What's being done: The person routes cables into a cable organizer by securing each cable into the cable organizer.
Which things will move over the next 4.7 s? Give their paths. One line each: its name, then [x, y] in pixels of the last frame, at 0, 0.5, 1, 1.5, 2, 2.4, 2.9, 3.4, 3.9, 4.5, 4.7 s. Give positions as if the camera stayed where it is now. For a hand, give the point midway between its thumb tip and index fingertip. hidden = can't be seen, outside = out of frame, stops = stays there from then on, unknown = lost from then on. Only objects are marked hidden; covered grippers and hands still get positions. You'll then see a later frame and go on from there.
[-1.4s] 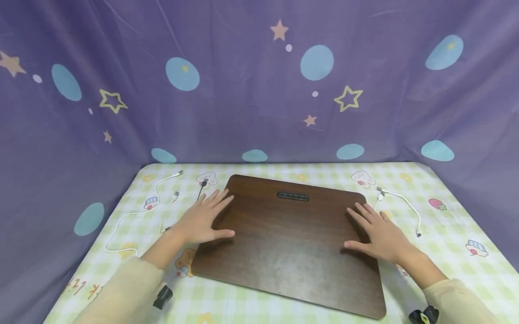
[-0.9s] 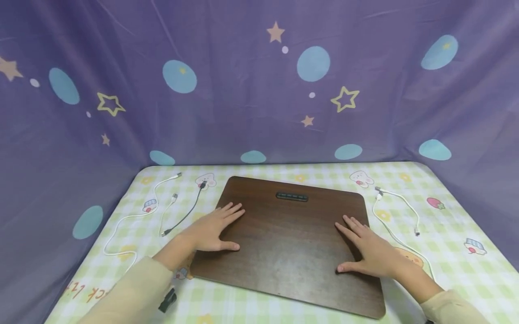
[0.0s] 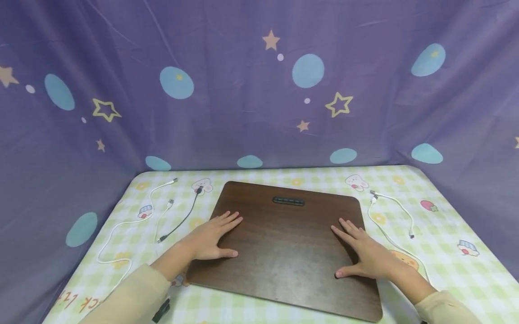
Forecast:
right hand: [327, 250] [327, 248] [326, 247] [329, 249] [328, 247] [328, 247] [329, 247] [332, 246] [346, 241] stops

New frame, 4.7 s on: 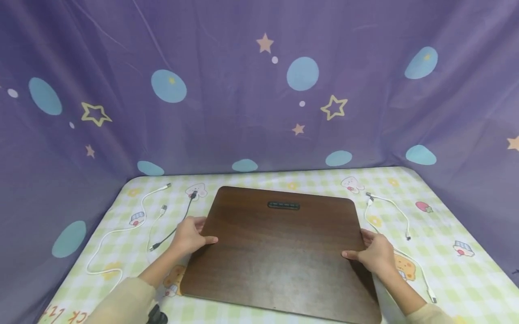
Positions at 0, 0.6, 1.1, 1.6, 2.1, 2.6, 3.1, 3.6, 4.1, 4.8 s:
left hand: [205, 229] [198, 235] [197, 237] [198, 235] [196, 235] [194, 235] [195, 233] [193, 236] [194, 235] [189, 229]
right hand: [346, 242] [338, 231] [336, 226] [336, 226] [336, 226] [341, 233] [342, 231] [340, 231] [340, 231] [342, 226]

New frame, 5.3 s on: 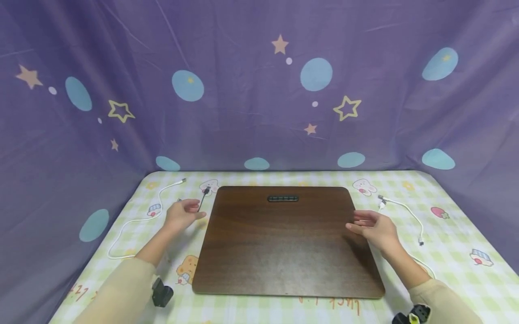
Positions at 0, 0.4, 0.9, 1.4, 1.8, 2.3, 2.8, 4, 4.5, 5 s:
short black USB cable: [200, 206] [200, 206] [200, 206] [200, 206] [198, 215] [200, 216] [204, 215] [224, 221] [234, 217] [239, 214]
left hand: [196, 208] [191, 199] [192, 194] [199, 194] [198, 194] [199, 196] [200, 194] [209, 189] [213, 185] [222, 184]
right hand: [344, 219] [331, 216] [312, 214] [297, 214] [282, 212] [263, 212] [249, 214] [208, 227] [209, 230] [223, 229]

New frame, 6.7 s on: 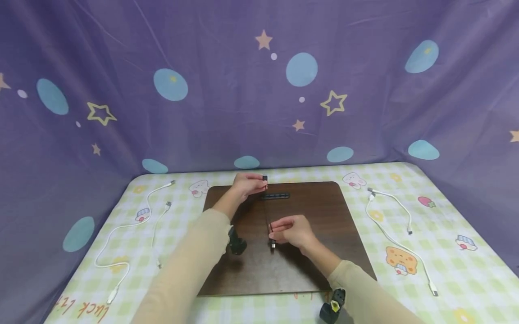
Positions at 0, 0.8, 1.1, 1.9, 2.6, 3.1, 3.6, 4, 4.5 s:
short black USB cable: [267, 213] [284, 208] [288, 211] [286, 209] [285, 212] [288, 212] [288, 215] [290, 216] [292, 216]
left hand: [259, 181] [277, 181] [280, 182] [280, 186] [278, 186] [281, 187] [281, 189] [279, 187] [258, 183]
right hand: [264, 232] [281, 226] [285, 228] [285, 230] [286, 232] [285, 234] [286, 238] [287, 230] [283, 222]

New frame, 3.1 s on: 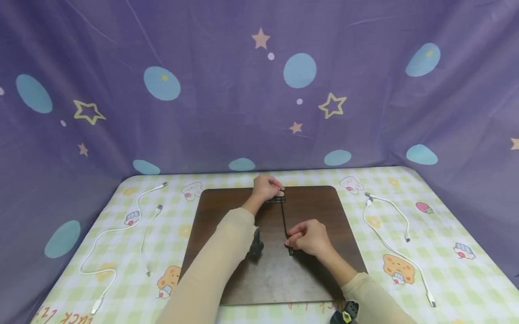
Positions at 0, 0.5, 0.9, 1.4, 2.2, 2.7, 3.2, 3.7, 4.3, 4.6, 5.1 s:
short white USB cable: [144, 238] [144, 238] [144, 238] [144, 238] [144, 238] [139, 247] [136, 252] [140, 250] [161, 247] [167, 248] [191, 250]
left hand: [277, 191] [277, 192] [275, 190] [253, 186] [203, 189] [169, 197] [149, 209] [152, 212] [165, 200] [174, 197] [194, 192]
right hand: [281, 240] [282, 244] [283, 236] [278, 228] [258, 228] [240, 232] [229, 237] [219, 241] [211, 240] [208, 239] [200, 243]

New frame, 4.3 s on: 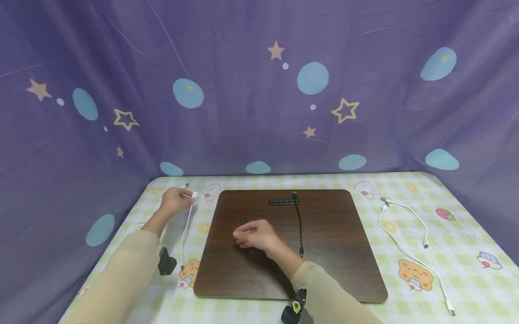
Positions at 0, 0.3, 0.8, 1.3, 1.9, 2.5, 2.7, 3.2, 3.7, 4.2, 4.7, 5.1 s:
short white USB cable: [186, 229] [192, 229] [212, 227] [225, 224] [237, 224] [249, 217] [254, 216] [267, 216] [276, 216] [283, 210] stops
left hand: [187, 198] [195, 196] [213, 191] [228, 188] [243, 186] [252, 185] [257, 186] [269, 189] [278, 188] [284, 190] stops
right hand: [228, 235] [225, 234] [217, 238] [218, 237] [235, 233] [251, 232] [255, 233] [267, 235] [276, 233] [285, 232] [286, 234] [288, 236]

